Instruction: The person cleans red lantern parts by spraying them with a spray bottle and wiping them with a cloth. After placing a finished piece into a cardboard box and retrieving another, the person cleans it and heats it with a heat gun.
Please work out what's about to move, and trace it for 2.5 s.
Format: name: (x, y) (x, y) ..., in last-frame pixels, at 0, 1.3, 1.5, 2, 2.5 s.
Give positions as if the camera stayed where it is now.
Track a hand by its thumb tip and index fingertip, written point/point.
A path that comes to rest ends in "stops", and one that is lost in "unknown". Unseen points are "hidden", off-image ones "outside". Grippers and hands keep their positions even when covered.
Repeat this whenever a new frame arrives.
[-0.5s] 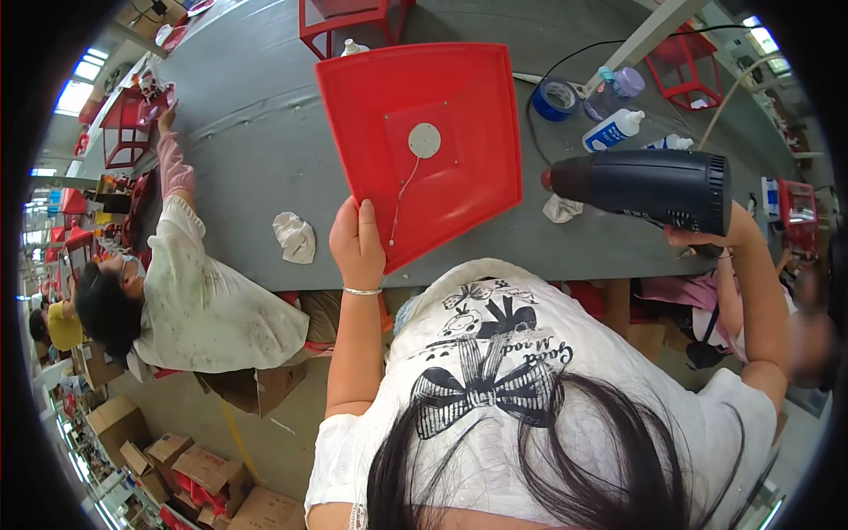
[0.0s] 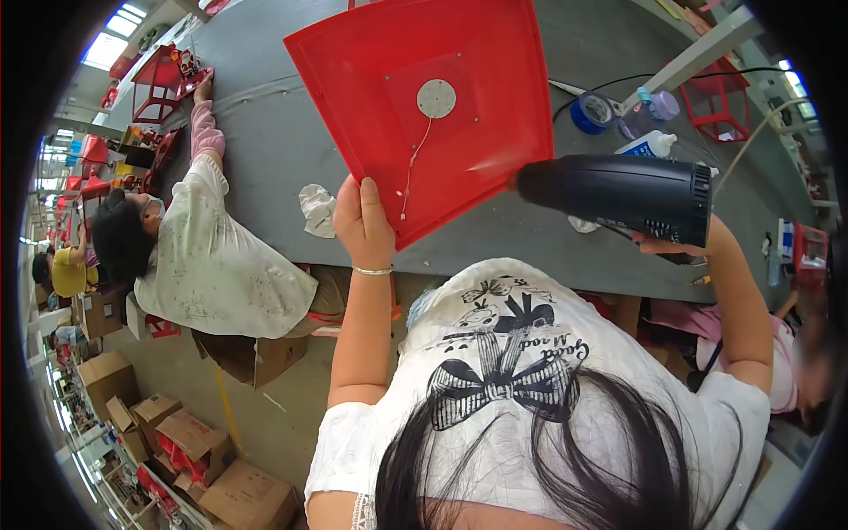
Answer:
red square lantern lid: (435, 101) (397, 111) (402, 107) (428, 113) (425, 119)
black heat gun: (623, 195) (595, 14) (584, 20) (589, 42) (574, 75)
left hand: (366, 180)/(368, 166) (340, 170)/(341, 163) (348, 161)/(350, 155) (380, 158)/(381, 156) (383, 164)/(385, 163)
right hand: (645, 252)/(636, 219) (596, 63)/(583, 44) (584, 59)/(574, 47) (590, 79)/(576, 64) (579, 109)/(562, 98)

